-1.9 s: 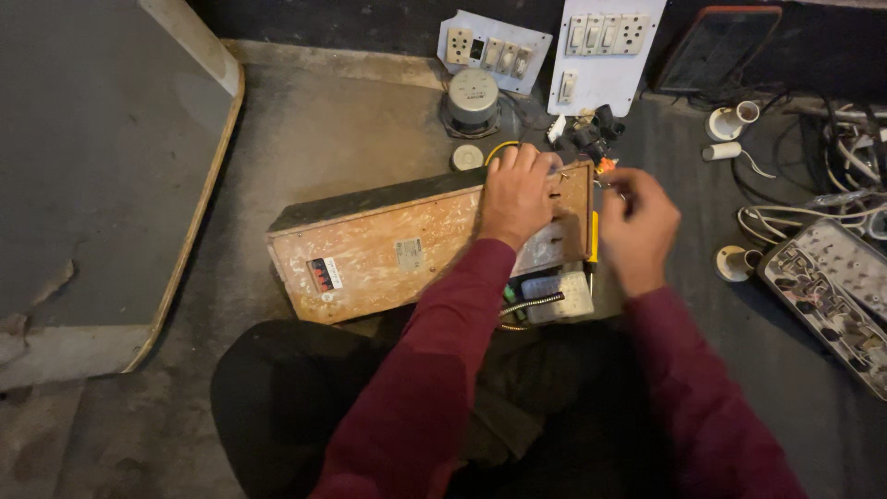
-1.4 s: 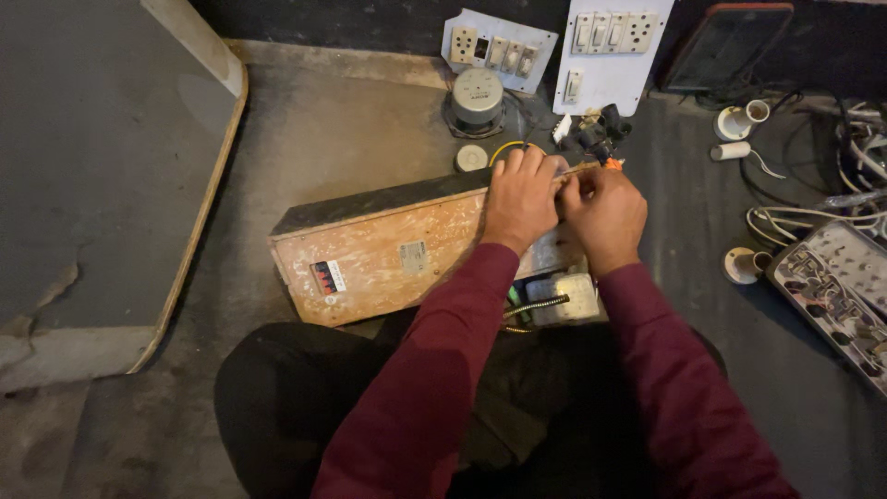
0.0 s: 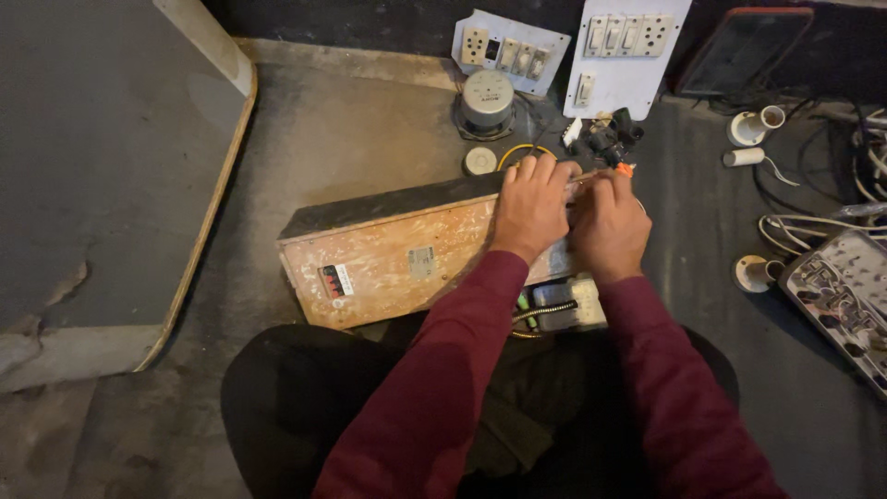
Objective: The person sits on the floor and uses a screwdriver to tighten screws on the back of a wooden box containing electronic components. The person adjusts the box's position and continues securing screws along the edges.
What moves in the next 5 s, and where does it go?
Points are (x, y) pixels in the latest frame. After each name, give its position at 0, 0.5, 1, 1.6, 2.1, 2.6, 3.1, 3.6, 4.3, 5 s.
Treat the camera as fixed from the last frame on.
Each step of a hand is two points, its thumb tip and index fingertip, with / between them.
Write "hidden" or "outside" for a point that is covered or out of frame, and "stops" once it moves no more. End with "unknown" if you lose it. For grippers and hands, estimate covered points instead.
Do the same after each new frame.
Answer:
long wooden speaker box: (443, 254) (443, 254) (443, 253) (442, 254) (442, 254) (444, 252) (446, 245) (450, 218) (449, 217) (489, 221)
left hand: (568, 194)/(574, 171) (570, 194)/(574, 173) (568, 191)/(573, 172) (568, 194)/(572, 173) (569, 194)/(573, 172) (568, 193)/(573, 172) (565, 197)/(566, 177) (468, 210)/(461, 177) (314, 183)/(282, 191) (369, 187)/(317, 166)
right hand: (586, 193)/(589, 186) (580, 187)/(591, 190) (579, 195)/(596, 186) (583, 187)/(598, 181) (582, 190)/(596, 174) (590, 197)/(587, 194) (618, 204)/(646, 191) (600, 204)/(606, 215) (600, 205)/(609, 215) (555, 220)/(568, 211)

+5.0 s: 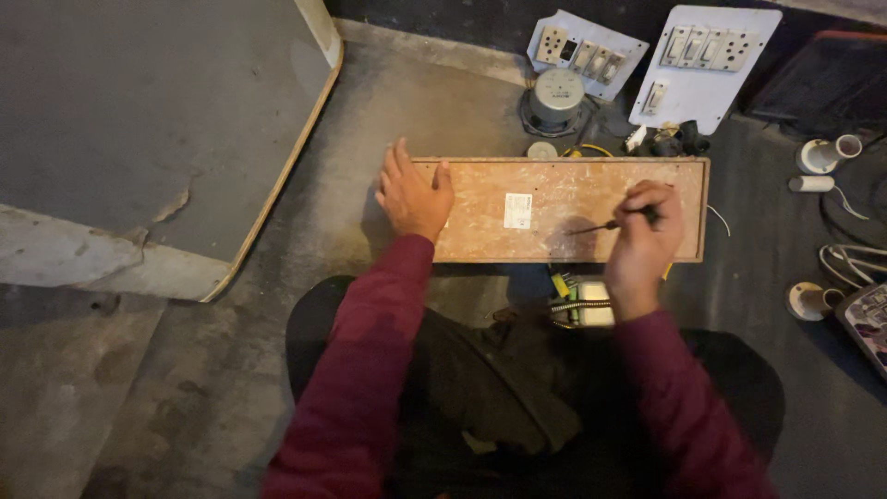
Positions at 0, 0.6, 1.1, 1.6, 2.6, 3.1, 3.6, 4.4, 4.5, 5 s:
long wooden speaker box: (552, 209) (548, 214) (549, 214) (552, 215) (548, 217) (541, 217) (541, 221) (577, 214) stops
dark-handled screwdriver: (614, 223) (591, 237) (589, 242) (584, 251) (461, 261) (447, 270) (458, 278) (498, 218) stops
left hand: (445, 165)/(400, 141) (530, 246)/(533, 193) (530, 244)/(535, 197) (528, 239)/(535, 190) (422, 252)/(412, 164) (417, 250)/(412, 165) (424, 229)/(415, 165) (475, 230)/(464, 203) (472, 228)/(463, 199) (476, 226)/(477, 198)
right hand: (622, 211)/(637, 202) (598, 233)/(612, 229) (597, 241)/(606, 242) (592, 249)/(599, 250) (461, 262)/(469, 255) (448, 266)/(460, 262) (463, 284)/(475, 275) (501, 218)/(508, 216) stops

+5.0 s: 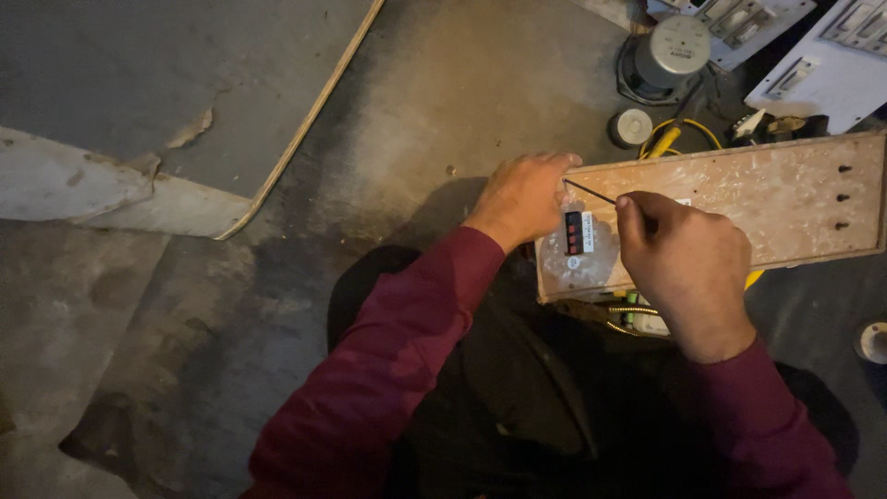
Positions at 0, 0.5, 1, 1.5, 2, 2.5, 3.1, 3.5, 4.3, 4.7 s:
dark-handled screwdriver: (614, 202) (604, 186) (588, 174) (598, 176) (576, 174) (579, 174) (584, 174) (592, 173) (571, 168) (609, 175)
left hand: (567, 197)/(576, 162) (555, 196)/(579, 163) (562, 190)/(580, 161) (549, 199)/(557, 177) (546, 198)/(567, 174) (554, 198)/(574, 159) (556, 199)/(580, 155) (559, 196)/(577, 165) (574, 185)/(580, 152) (560, 179)/(580, 154)
right hand: (623, 199)/(631, 203) (614, 177)/(648, 198) (595, 175)/(630, 188) (629, 175)/(657, 188) (602, 163)/(626, 163) (604, 179)/(615, 173) (617, 169)/(635, 174) (604, 172)/(621, 188) (590, 194)/(595, 190) (607, 151)/(613, 149)

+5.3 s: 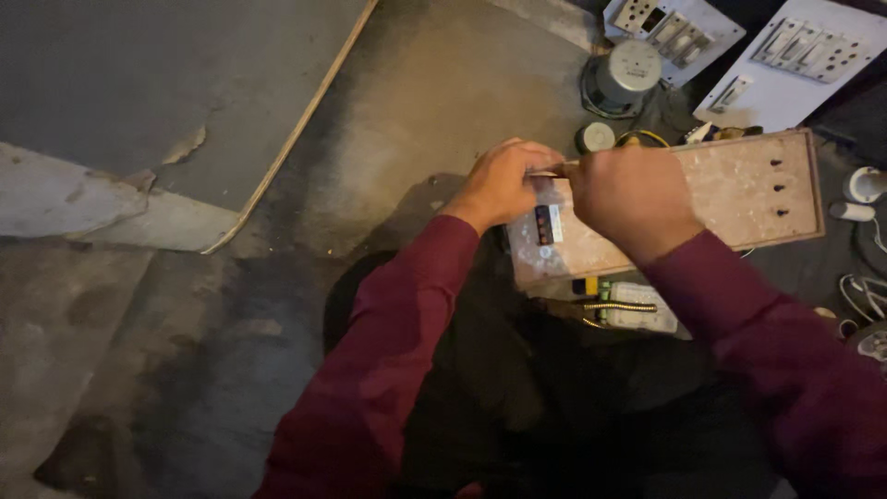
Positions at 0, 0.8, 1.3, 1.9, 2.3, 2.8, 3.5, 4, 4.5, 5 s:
dark-handled screwdriver: (565, 175) (573, 141) (566, 173) (563, 186) (562, 185) (568, 189) (585, 183) (556, 181) (561, 181) (560, 187)
left hand: (542, 183)/(558, 163) (552, 163)/(553, 151) (522, 172)/(534, 157) (527, 208)/(556, 172) (528, 209)/(558, 176) (528, 213)/(556, 178) (532, 203)/(546, 167) (525, 207)/(553, 172) (536, 205)/(557, 170) (528, 209)/(559, 177)
right hand: (574, 171)/(598, 188) (580, 121)/(590, 121) (575, 156)/(604, 166) (572, 184)/(593, 194) (566, 199)/(596, 198) (600, 206)/(602, 195) (590, 172)/(588, 192) (571, 188)/(586, 175) (601, 191)/(596, 194) (580, 184)/(597, 186)

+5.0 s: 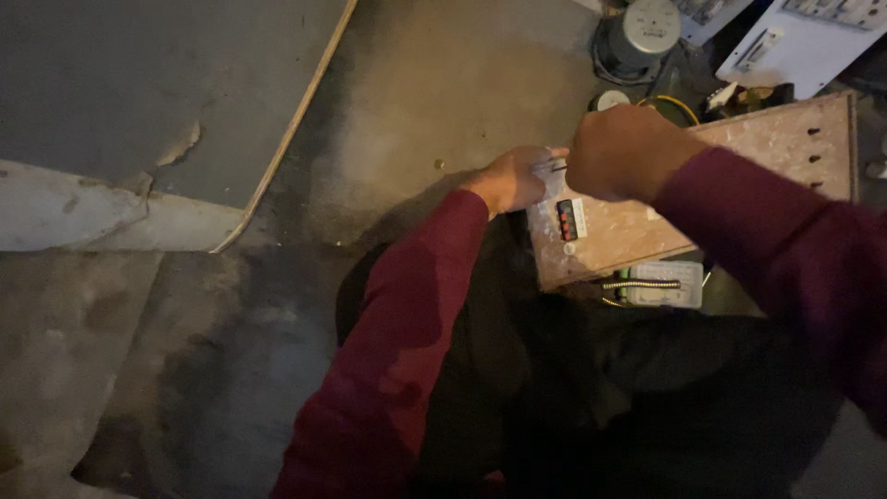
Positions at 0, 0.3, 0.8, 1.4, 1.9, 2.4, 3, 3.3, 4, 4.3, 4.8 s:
long wooden speaker box: (692, 191) (692, 190) (691, 188) (692, 191) (692, 189) (687, 186) (689, 186) (688, 186) (683, 180) (688, 181) (675, 176)
dark-handled screwdriver: (564, 168) (570, 168) (573, 166) (564, 168) (558, 165) (563, 163) (560, 163) (565, 166) (575, 146) (581, 136) (549, 145)
left hand: (531, 191)/(562, 156) (537, 188)/(563, 151) (541, 187)/(545, 167) (538, 192)/(565, 158) (532, 191)/(551, 158) (537, 190)/(563, 150) (539, 185)/(567, 146) (535, 183)/(561, 149) (553, 149)/(556, 125) (537, 165)/(558, 149) (535, 162)/(540, 161)
right hand: (586, 164)/(604, 164) (585, 168)/(586, 194) (602, 185)/(606, 171) (591, 169)/(604, 160) (592, 164)/(606, 171) (585, 167)/(601, 154) (589, 169)/(594, 174) (596, 179)/(596, 166) (530, 72)/(568, 69) (598, 87)/(597, 106) (571, 112)/(571, 146)

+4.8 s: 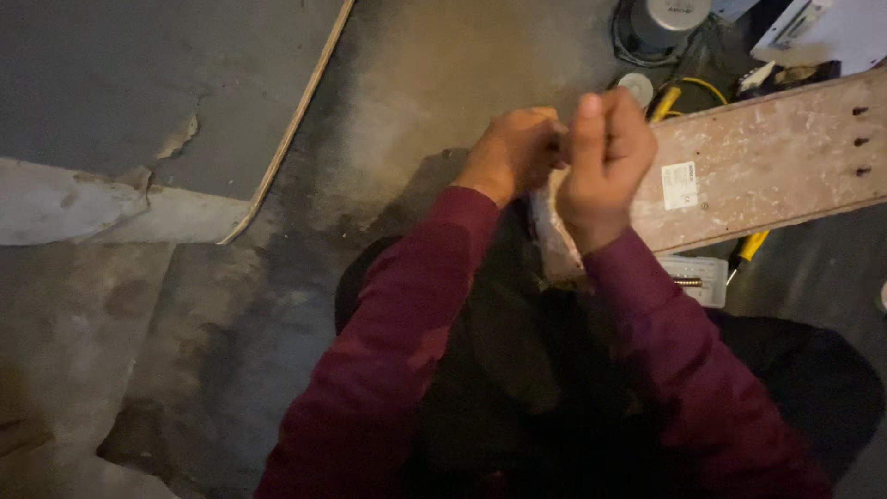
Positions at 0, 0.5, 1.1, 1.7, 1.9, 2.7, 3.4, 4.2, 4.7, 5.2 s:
long wooden speaker box: (714, 173) (716, 193) (715, 192) (713, 196) (706, 185) (710, 186) (708, 182) (703, 171) (706, 169) (706, 163)
dark-handled screwdriver: (565, 141) (604, 156) (599, 152) (581, 154) (579, 151) (607, 114) (615, 122) (592, 121) (584, 107) (572, 93)
left hand: (554, 156)/(560, 155) (548, 167)/(548, 148) (569, 178)/(568, 156) (572, 166)/(575, 159) (568, 155)/(573, 142) (579, 147)/(590, 130) (593, 151)/(595, 134) (578, 136)/(581, 117) (566, 118)/(574, 102) (566, 109)/(563, 95)
right hand: (590, 105)/(590, 142) (673, 95)/(673, 144) (649, 93)/(644, 132) (627, 138)/(603, 148) (614, 139)/(593, 165) (639, 82)/(622, 80) (616, 120)/(627, 100) (603, 102)/(622, 70) (597, 95)/(608, 56) (587, 88)/(584, 48)

